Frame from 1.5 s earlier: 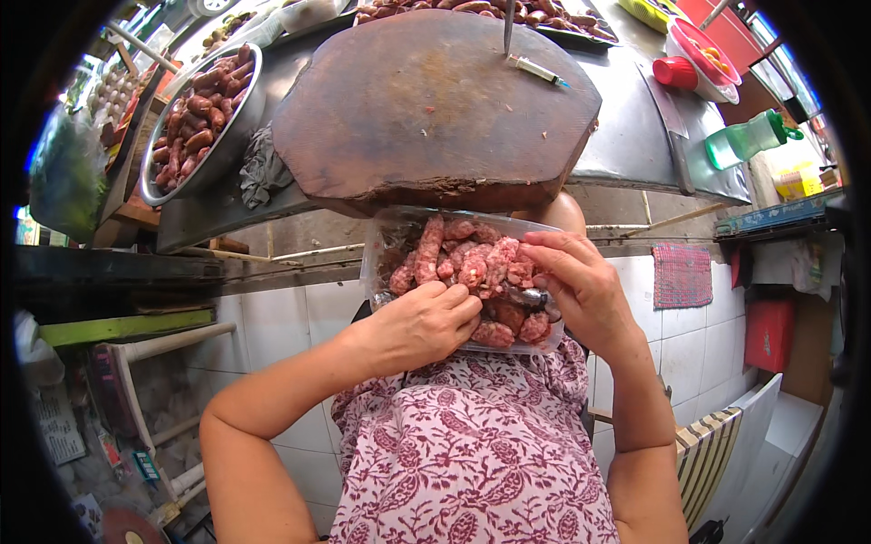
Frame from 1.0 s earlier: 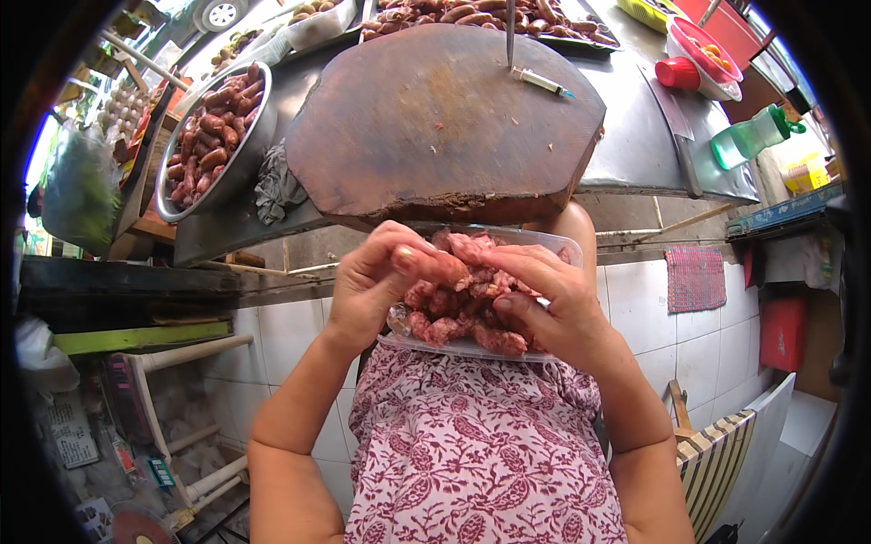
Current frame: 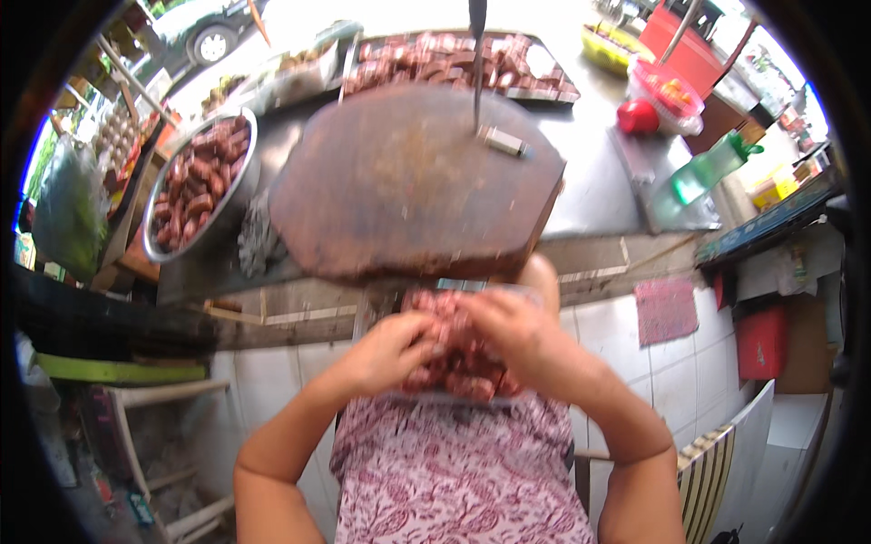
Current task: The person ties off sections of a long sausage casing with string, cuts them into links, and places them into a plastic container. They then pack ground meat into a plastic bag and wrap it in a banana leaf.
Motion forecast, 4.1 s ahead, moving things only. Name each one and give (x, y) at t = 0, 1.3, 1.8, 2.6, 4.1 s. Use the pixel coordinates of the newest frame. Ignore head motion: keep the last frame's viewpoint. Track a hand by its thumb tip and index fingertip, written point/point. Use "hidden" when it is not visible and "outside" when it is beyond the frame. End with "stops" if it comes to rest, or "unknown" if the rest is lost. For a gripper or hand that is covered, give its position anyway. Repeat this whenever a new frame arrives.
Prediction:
small sausage with orange casing: (444, 321) (511, 288) (412, 282) hidden (481, 294)
left hand: (439, 348)/(434, 341) (439, 320)/(438, 331) (421, 285)/(442, 265) (456, 312)/(474, 320) (461, 310)/(472, 326)
right hand: (492, 348)/(462, 299) (542, 304)/(548, 303) (432, 330)/(433, 279) (481, 328)/(468, 308) (501, 297)/(488, 269)

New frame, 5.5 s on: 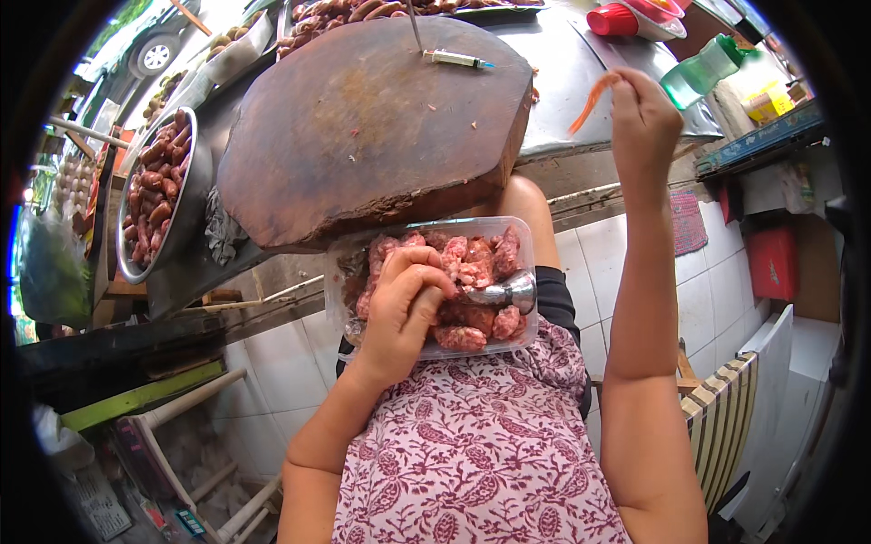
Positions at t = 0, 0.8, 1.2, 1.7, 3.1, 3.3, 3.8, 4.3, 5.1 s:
small sausage with orange casing: (592, 99) (553, 78) stops
large sausage with orange casing: (470, 316) (470, 316) (470, 316) (478, 290) (456, 276) (450, 279) (448, 250) (447, 256) (465, 271)
small metal funnel: (506, 292) (506, 292) (482, 290) (484, 315) hidden hidden (499, 293) stops
left hand: (441, 292)/(448, 279) (443, 294)/(438, 278) (473, 266)/(483, 236) (457, 301)/(471, 273) (410, 299)/(397, 281) (434, 306)/(422, 255) (453, 274)/(454, 243) (454, 264)/(450, 262) (454, 290)/(453, 272)
right hand: (615, 83)/(602, 79) (546, 110)/(538, 95) (519, 296)/(499, 282) (520, 317)/(497, 301) (475, 296)/(472, 239) (472, 293)/(471, 253) (455, 233)/(452, 229) (479, 275)/(448, 224) (478, 264)/(469, 232)

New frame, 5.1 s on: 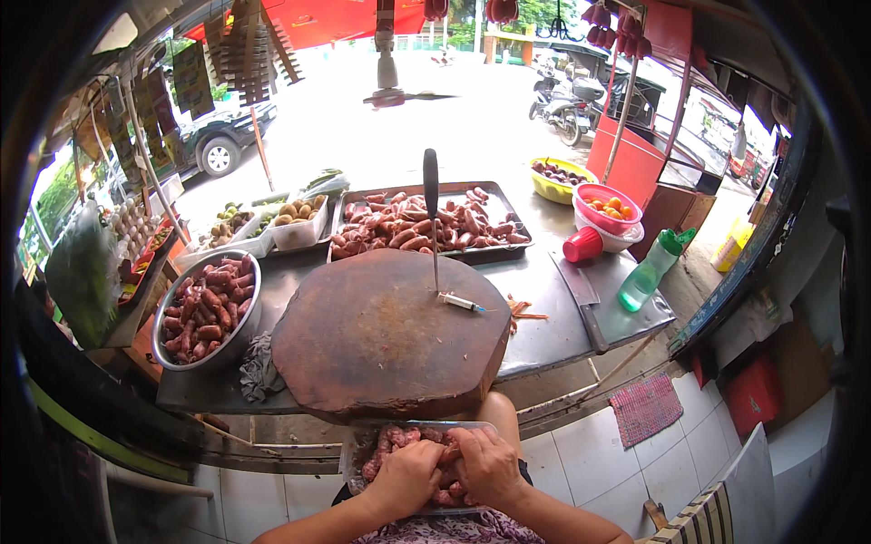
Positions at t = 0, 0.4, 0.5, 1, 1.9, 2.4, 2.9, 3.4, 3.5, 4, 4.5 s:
large sausage with orange casing: (448, 456) (441, 456) (437, 461) (439, 463) (442, 447) (453, 437) (466, 443) (451, 453) (448, 453) (413, 436) (404, 439)
left hand: (438, 470)/(439, 458) (412, 461)/(418, 441) (407, 466)/(413, 444) (394, 461)/(402, 442) (397, 449)/(403, 451) (411, 449)/(414, 447) (411, 450)/(415, 442) (388, 429)/(391, 417) (385, 428)/(387, 417) (385, 436)/(380, 410) (415, 453)/(413, 409)
right hand: (458, 453)/(454, 430) (469, 461)/(460, 437) (475, 463)/(462, 438) (482, 475)/(467, 444) (494, 436)/(478, 409) (511, 422)/(498, 392) (515, 438)/(500, 408) (494, 460)/(495, 448) (495, 459)/(495, 448) (471, 459)/(453, 433) (423, 464)/(414, 446)

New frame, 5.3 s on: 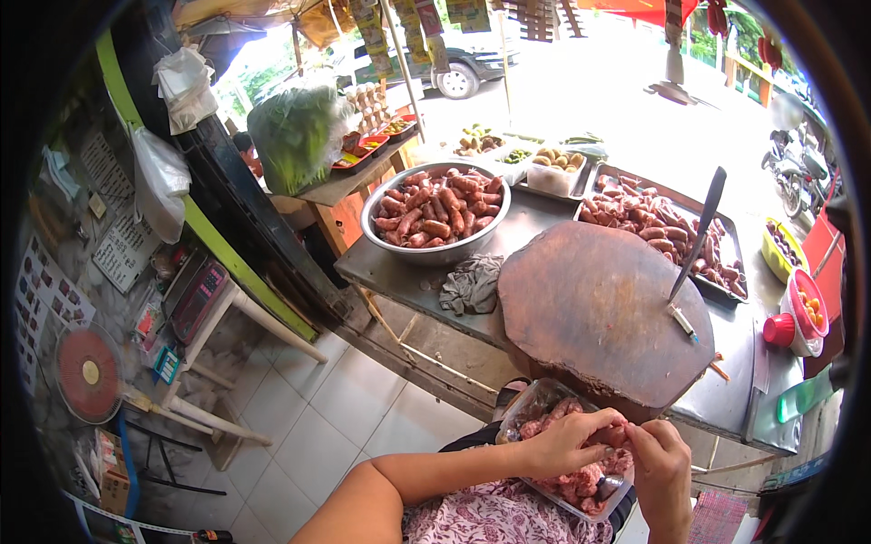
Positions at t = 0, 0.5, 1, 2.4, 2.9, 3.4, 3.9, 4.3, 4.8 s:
large sausage with orange casing: (616, 435) (627, 446) (634, 439) (679, 427) (629, 439) (626, 458) (646, 445) (745, 380) (714, 361)
left hand: (610, 453)/(624, 431) (614, 453)/(626, 446) (621, 438)/(625, 441) (606, 434)/(602, 448) (611, 446)/(608, 452) (604, 458)/(606, 460) (600, 444)/(599, 449) (592, 457)/(595, 449) (582, 446)/(586, 443)
right hand: (632, 447)/(632, 430) (628, 467)/(632, 454) (631, 446)/(640, 440) (738, 423)/(740, 416) (637, 444)/(639, 428) (643, 476)/(644, 470) (690, 454)/(692, 456) (756, 373)/(755, 363) (725, 349)/(725, 338)

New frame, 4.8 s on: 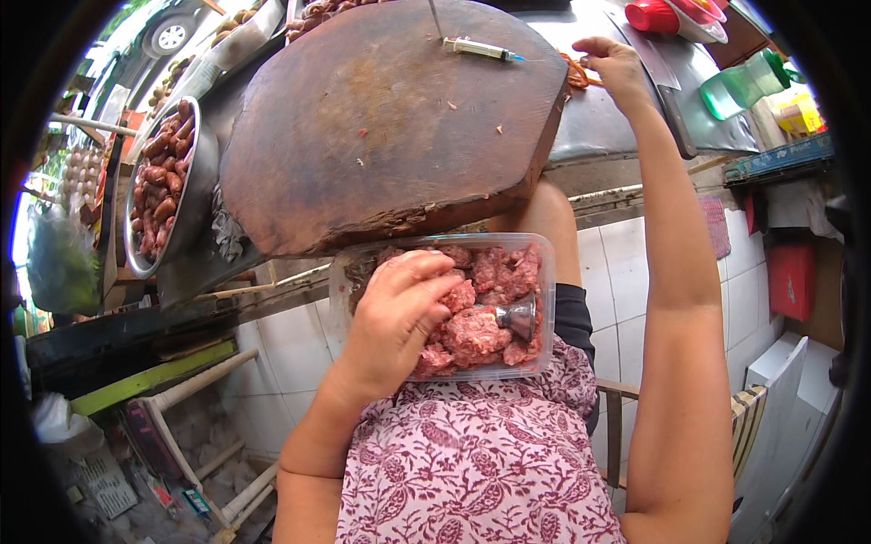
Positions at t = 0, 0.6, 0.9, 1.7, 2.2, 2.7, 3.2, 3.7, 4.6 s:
short sausage piece with casing: hidden hidden hidden hidden hidden hidden hidden (408, 308) (381, 271)
clear plastic container of ground meat: (445, 307) (441, 308) (431, 312) (439, 304) (442, 306) (443, 302) (437, 305) (444, 302) (428, 319)
left hand: (444, 304)/(446, 295) (398, 332)/(395, 295) (470, 353)/(448, 299) (368, 344)/(373, 326) (378, 332)/(378, 302) (386, 328)/(382, 302) (410, 349)/(411, 315) (393, 329)/(394, 322) (368, 297)/(382, 282)
right hand: (584, 56)/(575, 43) (479, 346)/(475, 337) (450, 296)/(408, 286) (432, 314)/(423, 306) (426, 302)/(393, 282) (470, 305)/(447, 283) (447, 311)/(405, 289) (440, 339)/(429, 335) (450, 306)/(419, 292)

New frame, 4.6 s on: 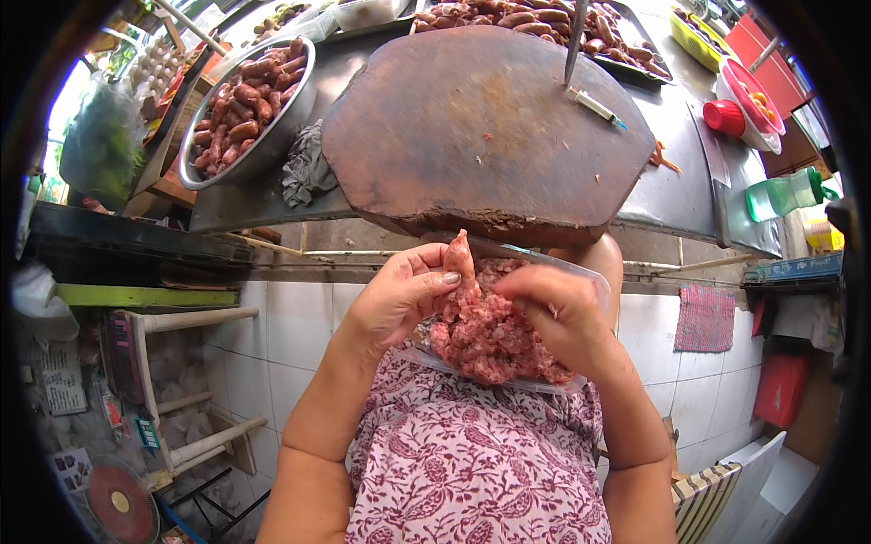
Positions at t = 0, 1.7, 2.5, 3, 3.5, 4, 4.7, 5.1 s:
short sausage piece with casing: (461, 262) (584, 247) (657, 167) stops
clear plastic bag of brown casings: (435, 271) (435, 271) (435, 271) (435, 271) (430, 290) (428, 288) (424, 295) (449, 298)
left hand: (457, 278)/(467, 271) (512, 285)/(518, 302) (504, 345)/(543, 297) (469, 289)/(473, 277) (410, 331)/(416, 305) (409, 328)/(417, 318) (396, 325)/(410, 297) (425, 346)/(422, 290)
right hand: (518, 312)/(498, 290) (630, 241)/(631, 237) (678, 151)/(671, 135) (613, 275)/(608, 268) (485, 307)/(472, 293) (460, 294)/(449, 287) (453, 330)/(447, 324) (509, 316)/(497, 309)

